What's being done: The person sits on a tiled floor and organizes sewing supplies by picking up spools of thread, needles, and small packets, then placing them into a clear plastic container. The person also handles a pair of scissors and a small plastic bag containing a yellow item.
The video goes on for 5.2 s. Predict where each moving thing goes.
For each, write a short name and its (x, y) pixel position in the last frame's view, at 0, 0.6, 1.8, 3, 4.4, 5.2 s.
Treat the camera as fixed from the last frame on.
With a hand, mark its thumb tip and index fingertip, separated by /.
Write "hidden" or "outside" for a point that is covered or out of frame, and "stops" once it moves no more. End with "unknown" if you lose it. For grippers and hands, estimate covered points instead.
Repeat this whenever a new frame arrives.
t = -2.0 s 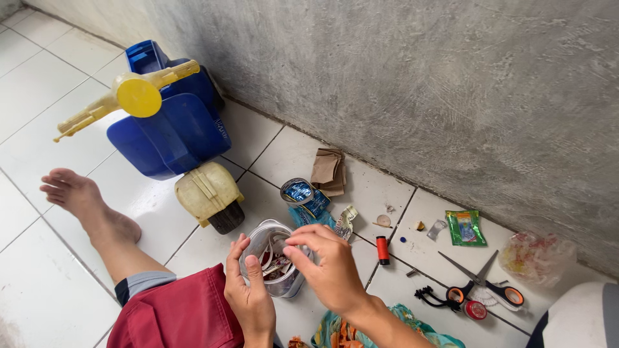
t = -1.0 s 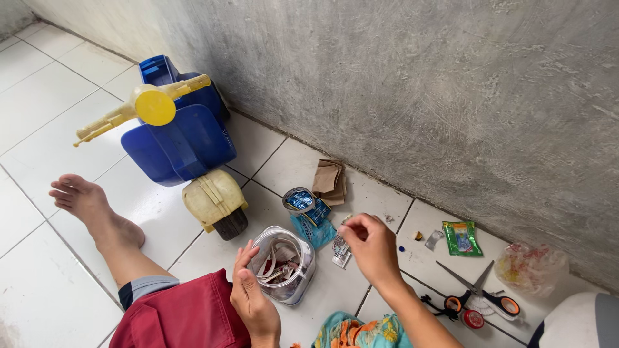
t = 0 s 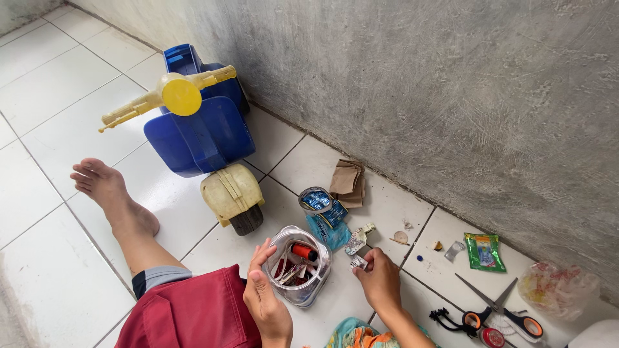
small silver foil packet: (359, 262) (299, 287) (299, 287) hidden hidden hidden
dark blue packet: (322, 206) (322, 206) (305, 251) (315, 240) (315, 240) hidden
light blue packet: (330, 232) (330, 232) (330, 232) (326, 227) (318, 237) (318, 237)
thin metal rings: (315, 200) (316, 200) (268, 250) (263, 169) stops
left hand: (249, 269)/(275, 249) (252, 266)/(277, 247) (235, 254)/(238, 244) (267, 231)/(265, 226) (289, 246)/(285, 230) (241, 264)/(254, 253)
right hand: (356, 268)/(367, 262) (335, 212)/(339, 204) (299, 252)/(312, 248) (334, 233)/(351, 228) (410, 247)/(417, 241) (382, 247)/(391, 230)

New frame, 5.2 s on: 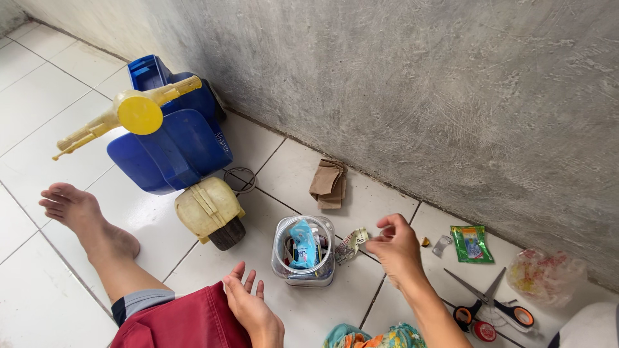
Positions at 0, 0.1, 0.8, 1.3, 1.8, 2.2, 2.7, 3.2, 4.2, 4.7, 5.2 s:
green packet: (471, 244) (471, 244) (471, 244) (471, 244) (471, 244) (470, 242) (399, 245) (306, 249) stops
round red spool: (485, 331) (485, 331) (485, 331) (485, 331) (485, 331) (485, 331) (485, 331) (485, 331) (485, 331) (482, 331) outside
crumpled printed wrapper: (351, 246) (351, 246) (351, 246) (351, 246) (351, 246) (351, 246) (351, 246) (351, 246) (355, 258) (419, 232) (419, 232)
small clear silvery wrapper: (442, 246) (442, 246) (442, 246) (442, 246) (442, 246) (442, 246) (442, 246) (408, 228) (422, 227) hidden hidden
small white packet: (493, 318) (493, 318) (493, 318) (493, 318) (493, 318) (493, 318) (493, 318) (493, 318) (493, 318) (484, 328) (475, 336)
right hand: (369, 247)/(377, 229) (339, 244)/(347, 224) (406, 257)/(403, 253) (320, 249)/(314, 243) (363, 232)/(363, 224) (459, 249)/(485, 235) (291, 250)/(286, 241) (395, 239)/(391, 229) (370, 261)/(361, 247) (470, 329)/(486, 321) (474, 347)/(485, 330)

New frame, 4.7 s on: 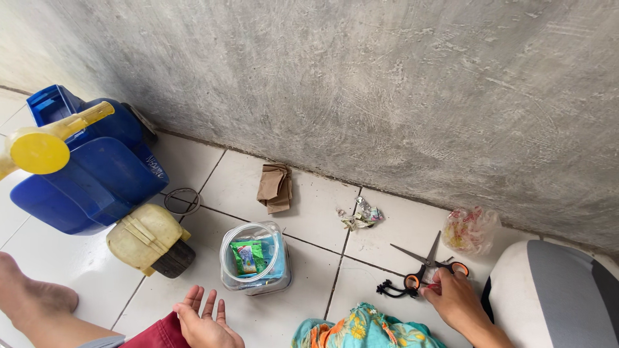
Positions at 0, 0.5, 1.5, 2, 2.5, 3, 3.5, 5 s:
black and orange scissors: (429, 263) (429, 263) (429, 263) (429, 263) (411, 265) (398, 266) stops
plastic bag with yellow item: (470, 230) (470, 230) (470, 230) (470, 230) (470, 230) (470, 230) (470, 230) (364, 253)
round red spool: (433, 288) (437, 306) (385, 273) (269, 272) stops
small white packet: (434, 286) (431, 295) (370, 268) (251, 261) stops
left hand: (175, 305)/(194, 289) (174, 310)/(194, 293) (179, 311)/(198, 292) (183, 310)/(201, 293) (186, 306)/(204, 291) (183, 307)/(202, 291) (182, 310)/(200, 293) (340, 273)/(317, 264)
right hand: (424, 289)/(435, 278) (429, 304)/(437, 287) (370, 288)/(382, 286) (350, 224)/(355, 217) (450, 283)/(449, 265) (454, 259)/(451, 259) (429, 273)/(435, 270) (402, 249)/(401, 239)

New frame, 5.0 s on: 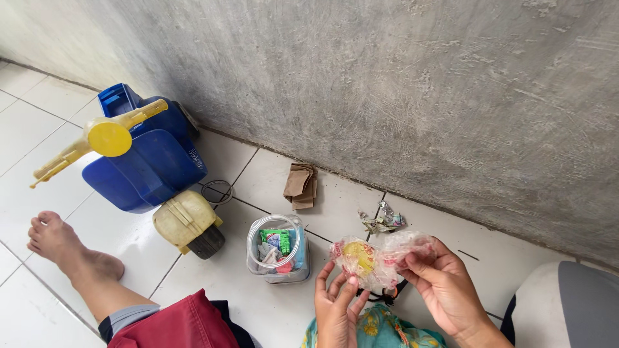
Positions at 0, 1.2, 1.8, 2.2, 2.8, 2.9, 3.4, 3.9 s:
plastic bag with yellow item: (377, 258) (347, 244) (309, 239) (269, 249) (276, 247) stops
left hand: (352, 274)/(331, 265) (323, 289)/(326, 281) (273, 277)/(249, 268) (288, 271)/(240, 253) (296, 265)/(245, 245) (296, 264)/(246, 244) (294, 259)/(248, 239) (289, 267)/(247, 248)
right hand: (414, 257)/(415, 247) (370, 249)/(354, 252) (323, 239)/(318, 239) (279, 250)/(282, 245) (269, 206)/(271, 207) (297, 195)/(300, 195) (397, 281)/(401, 272) (384, 274)/(383, 270)

